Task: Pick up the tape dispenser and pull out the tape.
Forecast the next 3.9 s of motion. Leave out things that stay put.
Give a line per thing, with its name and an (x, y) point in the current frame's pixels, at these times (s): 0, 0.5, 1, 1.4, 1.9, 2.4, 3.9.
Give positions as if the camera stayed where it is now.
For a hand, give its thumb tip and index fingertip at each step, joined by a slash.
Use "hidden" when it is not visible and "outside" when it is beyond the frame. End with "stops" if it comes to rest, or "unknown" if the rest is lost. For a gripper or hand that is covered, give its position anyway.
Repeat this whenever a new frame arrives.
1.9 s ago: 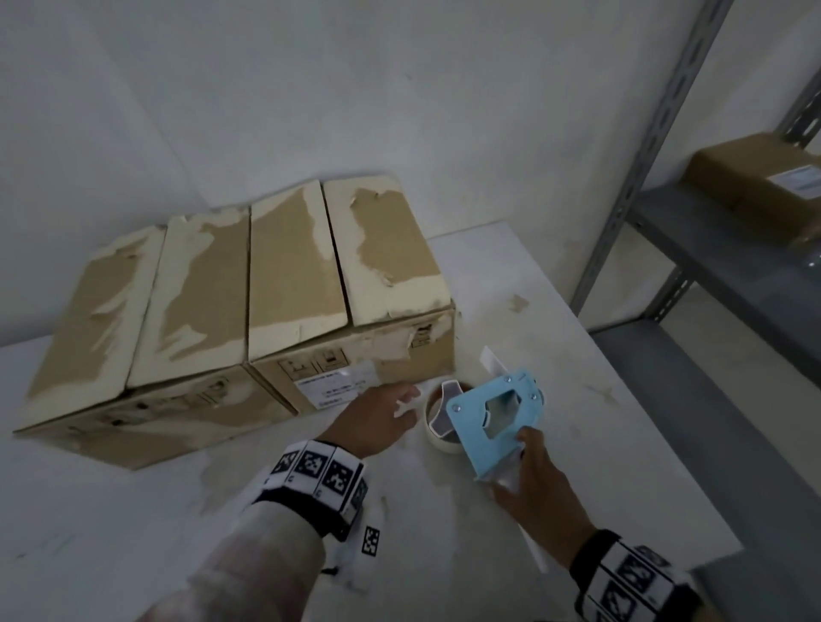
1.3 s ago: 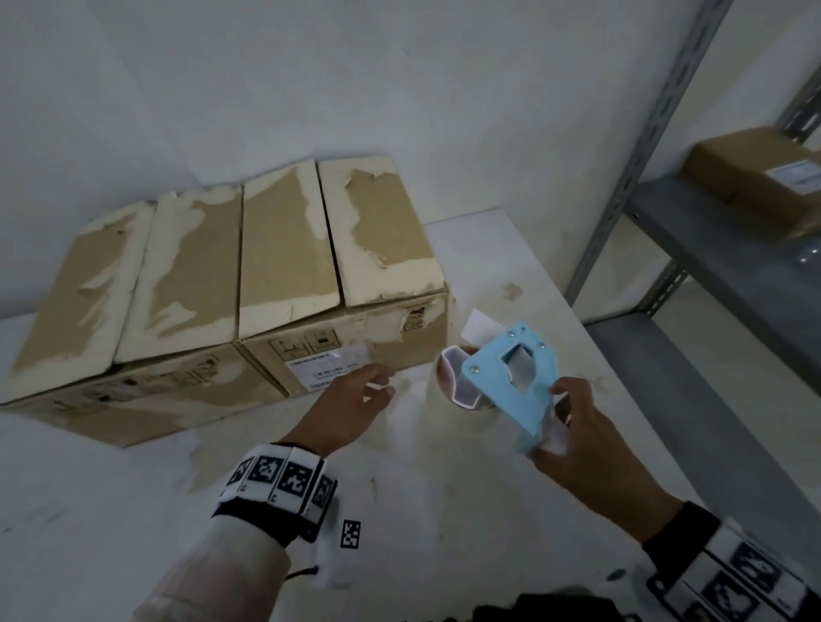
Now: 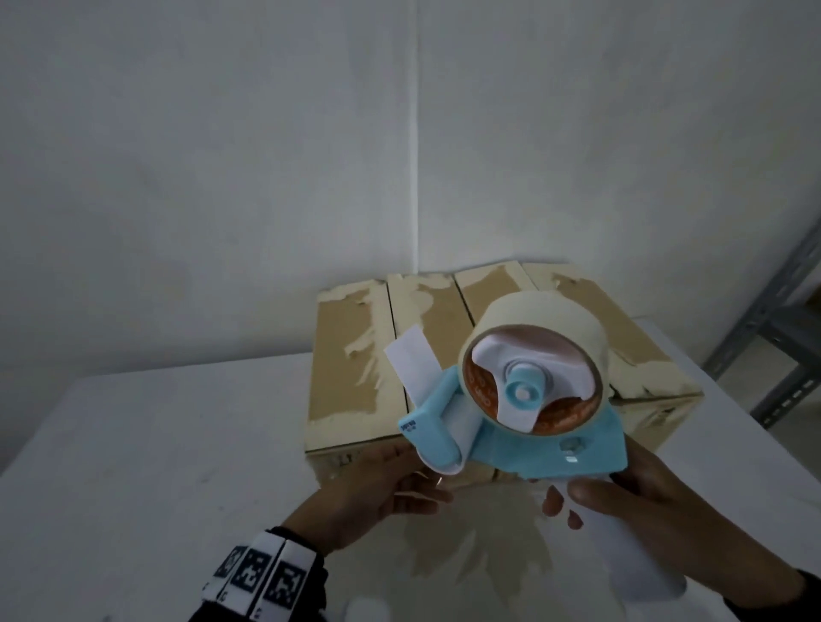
light blue tape dispenser with tape roll: (532, 410) (495, 406) (532, 357) (540, 336) (525, 340) (479, 304) (370, 305)
brown cardboard box with torn surface: (391, 378) (391, 378) (400, 383) (399, 394) (377, 427) (402, 447) (369, 461)
left hand: (428, 447)/(447, 463) (407, 446)/(411, 446) (331, 367)/(310, 337) (343, 390)/(319, 366) (319, 407)/(269, 360) (313, 411)/(275, 374) (318, 345)/(325, 350)
right hand: (596, 512)/(546, 444) (560, 472)/(523, 413) (547, 397)/(542, 379) (559, 395)/(542, 365) (546, 397)/(528, 370) (497, 356)/(482, 340) (391, 355)/(388, 329)

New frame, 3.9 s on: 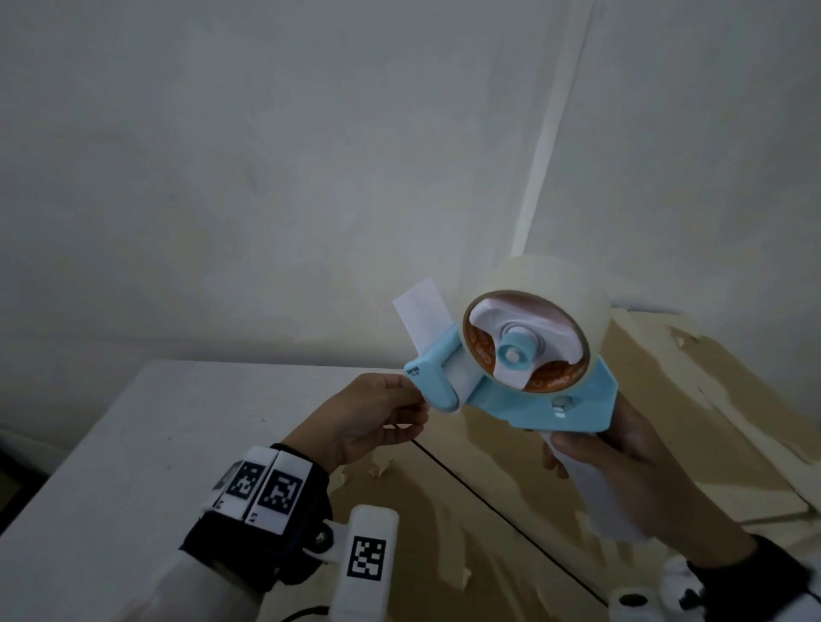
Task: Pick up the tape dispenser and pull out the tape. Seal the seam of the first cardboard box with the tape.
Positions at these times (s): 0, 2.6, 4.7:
light blue tape dispenser with tape roll: (523, 368) hidden (510, 455)

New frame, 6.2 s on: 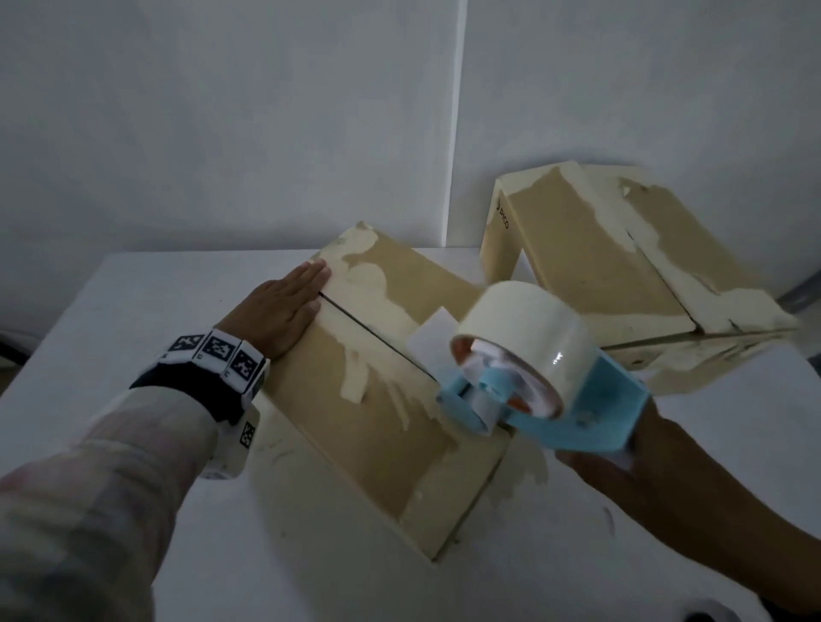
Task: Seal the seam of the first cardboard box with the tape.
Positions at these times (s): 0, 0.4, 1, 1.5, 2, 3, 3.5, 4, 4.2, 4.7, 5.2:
light blue tape dispenser with tape roll: (536, 378) (579, 427) (638, 496) (618, 477) (596, 468) (672, 533) (678, 520) (690, 514) stops
brown cardboard box with torn surface: (385, 372) (385, 372) (385, 372) (385, 372) (385, 372) (385, 372) (385, 372) (385, 372) (385, 372) (385, 372) (397, 357)
left hand: (316, 301)/(325, 266) (316, 299)/(324, 265) (333, 302)/(327, 271) (497, 488)/(464, 412) (484, 457)/(481, 383) (501, 422)/(502, 379) (506, 413)/(484, 351) (490, 401)/(473, 372) (482, 397)/(467, 371) (488, 405)/(478, 341) (396, 382)/(344, 335)

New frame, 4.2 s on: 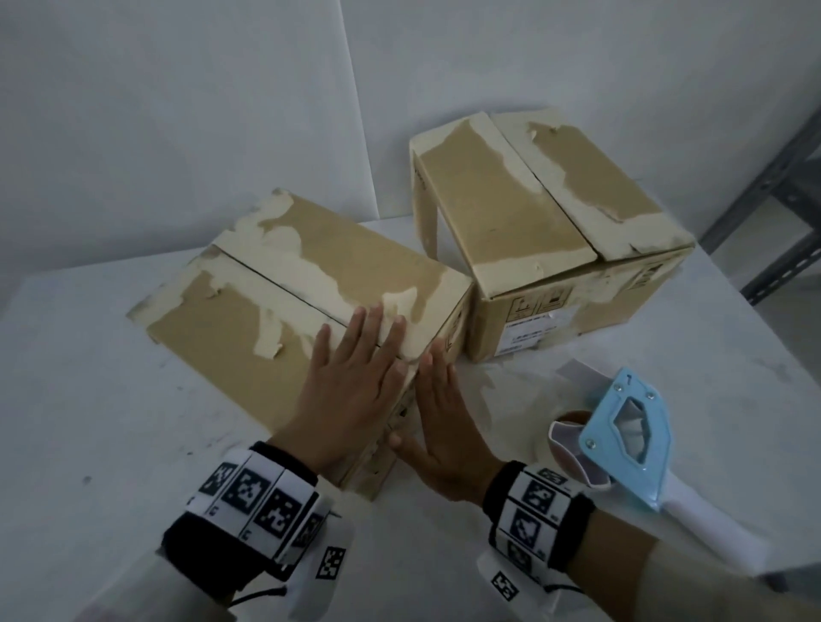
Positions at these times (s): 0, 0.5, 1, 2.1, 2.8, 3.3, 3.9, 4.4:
brown cardboard box with torn surface: (305, 324) (305, 324) (284, 334) (278, 334) (286, 337) (297, 341) (312, 364) (320, 361)
left hand: (397, 356)/(390, 334) (395, 361)/(390, 302) (306, 353)/(257, 317) (236, 296)/(197, 264) (226, 293)/(200, 265) (264, 394)/(242, 353) (232, 408)/(191, 375) (263, 362)/(231, 310)
right hand: (385, 427)/(423, 346) (412, 434)/(437, 354) (406, 345)/(419, 288) (253, 281)/(265, 238) (287, 440)/(302, 361) (372, 387)/(389, 320) (377, 379)/(403, 303) (501, 402)/(513, 357)

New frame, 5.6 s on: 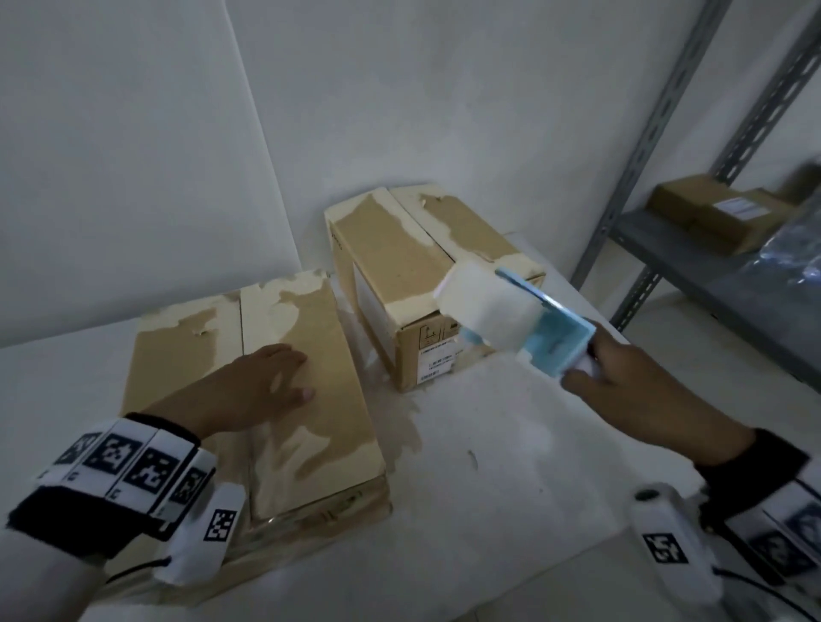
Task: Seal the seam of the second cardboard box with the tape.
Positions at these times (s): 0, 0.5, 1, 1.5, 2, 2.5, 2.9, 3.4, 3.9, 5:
light blue tape dispenser with tape roll: (523, 321) (368, 170) (250, 192) (263, 201) (209, 221) (157, 200) (159, 194) (210, 203) (201, 212) (191, 240)
left hand: (318, 387)/(310, 351) (250, 255)/(270, 280) (191, 279)/(219, 293) (175, 267)/(215, 284) (195, 295)/(199, 297) (151, 273)/(150, 270) (148, 275)/(143, 272) (126, 279)/(133, 292) (130, 296)/(132, 306) (134, 318)/(138, 327)
right hand: (551, 367)/(549, 321) (423, 237)/(410, 219) (313, 257)/(294, 246) (318, 269)/(299, 269) (285, 268)/(265, 251) (195, 250)/(178, 220) (223, 240)/(195, 223) (255, 243)/(238, 228) (246, 241)/(226, 230) (233, 264)/(224, 249)

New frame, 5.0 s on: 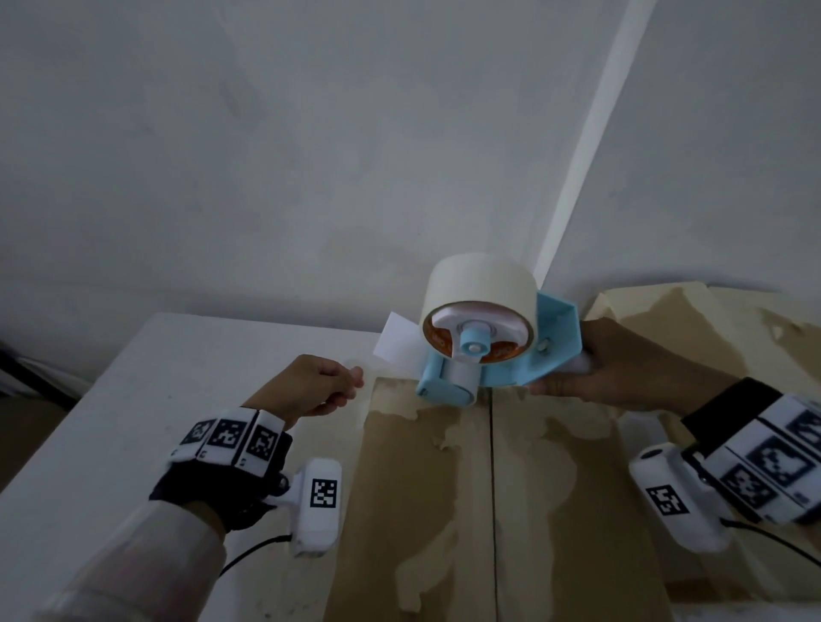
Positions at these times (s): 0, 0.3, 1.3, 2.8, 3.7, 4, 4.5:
light blue tape dispenser with tape roll: (485, 336) (485, 340) (479, 340) (475, 356) (497, 357) (498, 357) (544, 373)
brown cardboard box with torn surface: (494, 513) (494, 513) (494, 513) (454, 546) (459, 569) (467, 583) (467, 583)
left hand: (361, 372)/(363, 387) (368, 394)/(372, 400) (365, 388)/(375, 406) (394, 405)/(392, 386) (418, 399)/(386, 385) (399, 381)/(389, 393) (403, 381)/(393, 393)
right hand: (531, 390)/(515, 355) (526, 392)/(512, 357) (516, 390)/(513, 357) (512, 413)/(506, 383) (539, 417)/(527, 383) (542, 415)/(530, 386) (588, 433)/(581, 401)

